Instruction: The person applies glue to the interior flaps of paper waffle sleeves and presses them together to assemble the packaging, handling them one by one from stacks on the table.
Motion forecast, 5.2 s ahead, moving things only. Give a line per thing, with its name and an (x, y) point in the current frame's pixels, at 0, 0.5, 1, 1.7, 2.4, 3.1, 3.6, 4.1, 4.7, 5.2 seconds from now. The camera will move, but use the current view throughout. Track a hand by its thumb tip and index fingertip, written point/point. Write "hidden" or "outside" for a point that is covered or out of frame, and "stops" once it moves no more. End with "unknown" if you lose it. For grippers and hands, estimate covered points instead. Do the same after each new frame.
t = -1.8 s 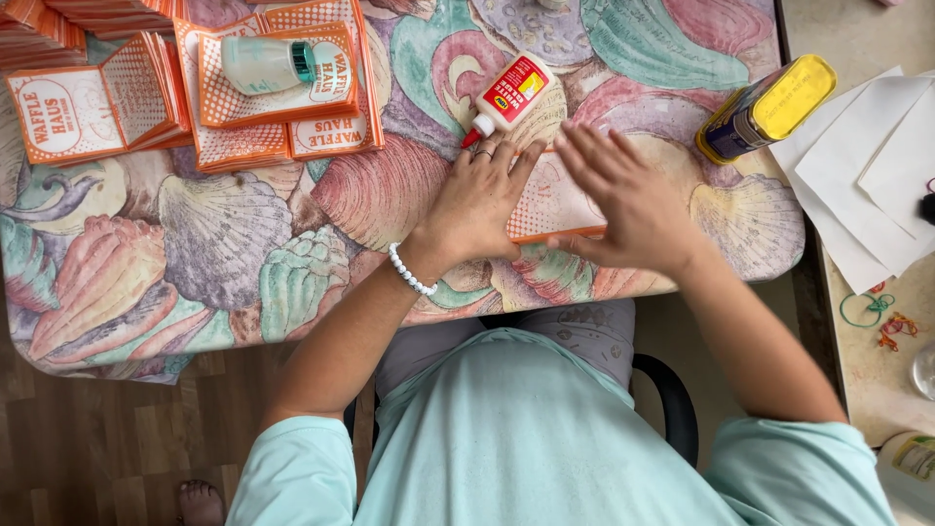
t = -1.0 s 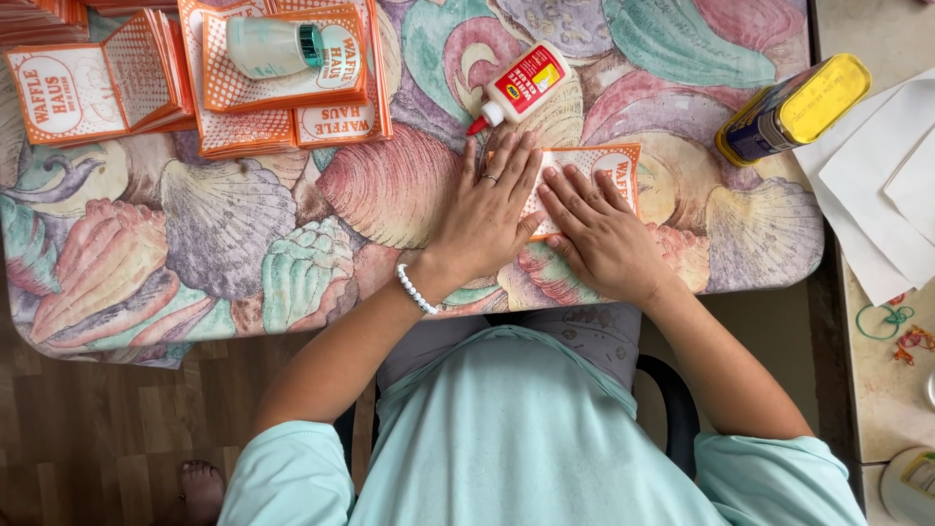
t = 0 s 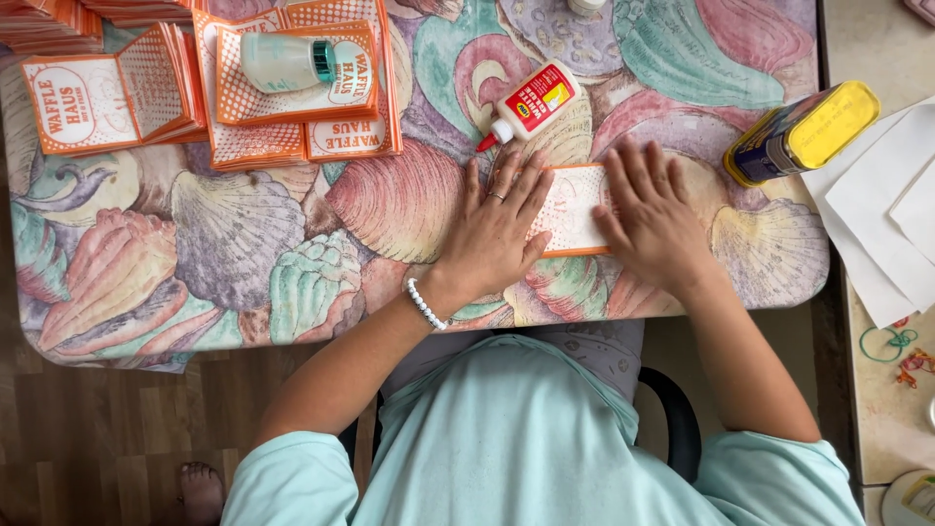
stack of orange and white waffle sleeves: (580, 209) (587, 213) (582, 218) (556, 186) (488, 199) (334, 213) (132, 94) (202, 50) (230, 64) (228, 64)
small translucent bottle with green cap: (286, 61) (286, 61) (286, 61) (286, 61) (286, 61) (286, 61) (285, 65) outside outside (212, 15)
left hand: (547, 234)/(551, 174) (570, 267)/(556, 180) (566, 271)/(557, 185) (549, 291)/(434, 180) (455, 229)/(444, 228) (305, 261)/(313, 252) (95, 125)/(88, 92) (173, 78)/(171, 58) (208, 84)/(213, 68) (206, 83)/(209, 78)
right hand: (592, 207)/(609, 150) (587, 200)/(586, 140) (578, 209)/(576, 165) (571, 174)/(575, 139) (477, 215)/(478, 184) (387, 228)/(375, 182) (303, 92)/(285, 41) outside (290, 36)/outside (233, 43)/outside

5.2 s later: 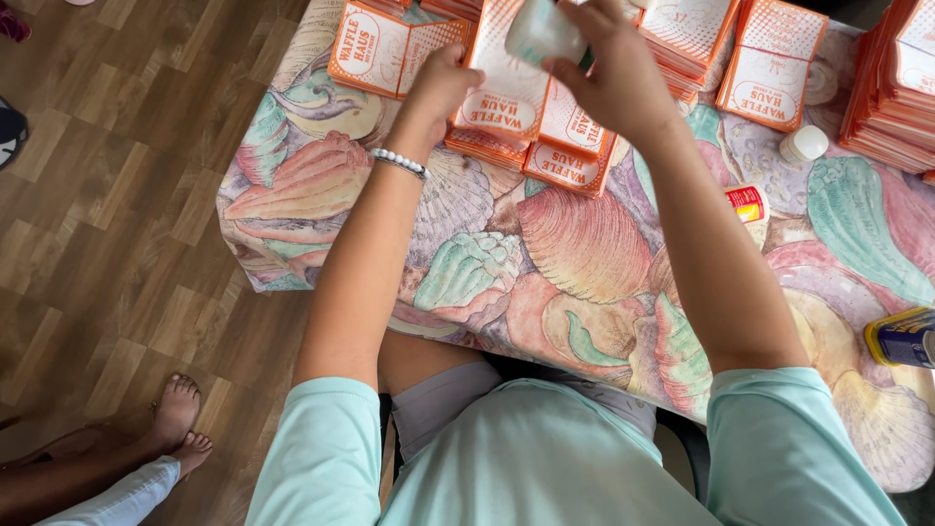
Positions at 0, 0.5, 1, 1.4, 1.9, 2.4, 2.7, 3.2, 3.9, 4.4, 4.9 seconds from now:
stack of orange and white waffle sleeves: (508, 70) (514, 71) (520, 82) (517, 91) (505, 91) (508, 87) (516, 90) stops
small translucent bottle with green cap: (546, 35) (527, 78) (554, 44) (535, 57) (528, 75) (532, 75) (540, 80) stops
stack of orange and white waffle sleeves: (771, 63) (771, 63) (771, 63) (771, 63) (771, 63) (771, 63) (771, 63) (778, 60) (855, 24) (785, 103) (686, 231)
left hand: (482, 76)/(487, 73) (480, 69)/(473, 53) (558, 125)/(498, 79) (539, 141)/(498, 82) (544, 148)/(497, 95) (540, 135)/(498, 109) (545, 137)/(495, 101) (679, 150)/(666, 131) (836, 88)/(721, 32) (717, 121)/(692, 125) (624, 230)/(627, 222)
right hand: (549, 61)/(559, 4) (532, 103)/(543, 72) (555, 72)/(559, 13) (535, 84)/(544, 42) (530, 101)/(543, 61) (553, 93)/(535, 54) (580, 90)/(598, 19) (784, 57)/(775, 56) (880, 16)/(884, 28) outside/(918, 90) (817, 53)/(817, 44)

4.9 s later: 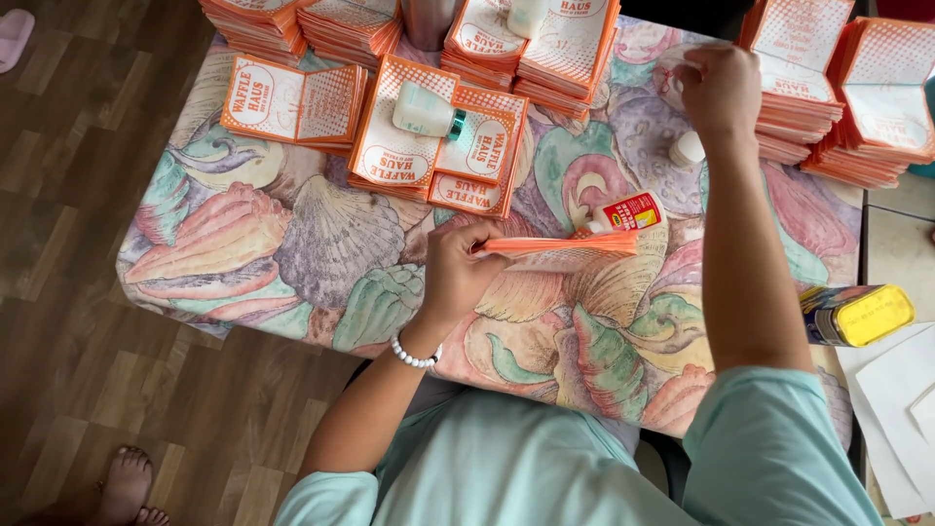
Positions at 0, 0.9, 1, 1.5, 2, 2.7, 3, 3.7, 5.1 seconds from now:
white glue bottle with red label: (625, 216) (625, 216) (625, 216) (625, 216) (625, 216) (516, 272) (395, 260) (376, 256) (376, 256)
stack of orange and white waffle sleeves: (562, 250) (599, 337) (598, 344) (607, 349) (635, 345) (703, 231) (653, 176) (639, 202) (621, 199)
left hand: (517, 253)/(516, 245) (558, 315)/(544, 301) (564, 312)/(547, 309) (580, 320)/(571, 334) (588, 283)/(577, 290) (490, 294)/(515, 249) (375, 290)/(394, 241) (603, 247)/(640, 146) (632, 186)/(635, 155)
right hand: (683, 68)/(681, 59) (629, 360)/(686, 315) (627, 364)/(671, 315) (628, 377)/(655, 340) (662, 366)/(680, 336) (731, 273)/(753, 252) (693, 208)/(705, 176) (694, 195)/(726, 178) (716, 236)/(748, 200)

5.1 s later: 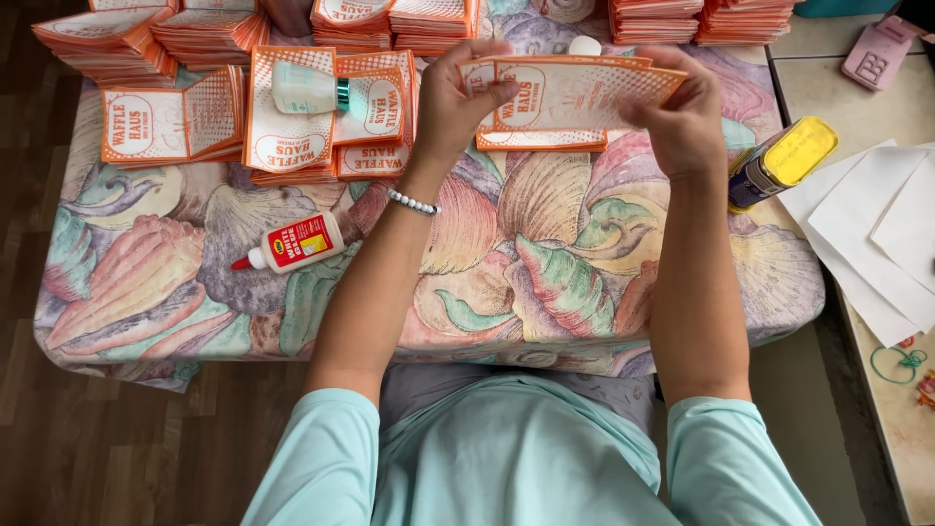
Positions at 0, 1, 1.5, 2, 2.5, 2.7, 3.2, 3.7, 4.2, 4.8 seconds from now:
thin bunch of orange and white waffle sleeves: (573, 94) (536, 136) (536, 128) (539, 125) (549, 113) (549, 128) (547, 179) (534, 182) (521, 193) (519, 198)
left hand: (519, 86)/(509, 51) (487, 108)/(475, 85) (484, 98)/(476, 92) (492, 116)/(476, 57) (499, 125)/(471, 50) (500, 114)/(492, 114) (495, 168)/(497, 158) (488, 174)/(493, 176) (481, 189)/(482, 187) (479, 196)/(481, 193)
right hand: (617, 110)/(634, 61) (625, 54)/(609, 68) (612, 88)/(619, 91) (610, 96)/(614, 97) (611, 105)/(627, 85) (600, 147)/(607, 119) outside (919, 16)/outside (917, 19)/outside (928, 14)/outside

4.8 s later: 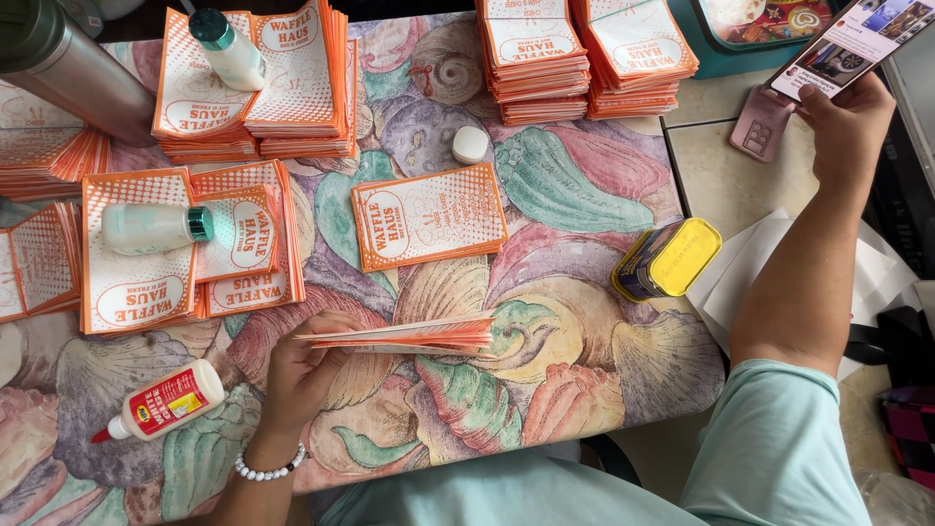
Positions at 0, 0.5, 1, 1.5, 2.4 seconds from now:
thin bunch of orange and white waffle sleeves: (399, 336) (398, 336) (400, 335) (406, 351) (440, 392)
black smartphone: (850, 44) (850, 47) (850, 50) (828, 86) hidden
left hand: (352, 343)/(356, 337) (353, 346)/(354, 339) (353, 348)/(355, 339) (350, 374)/(353, 367) (386, 417)/(380, 410)
right hand: (803, 86)/(817, 70) (796, 91)/(818, 74) (787, 70)/(851, 48) outside (478, 403)/(488, 354)

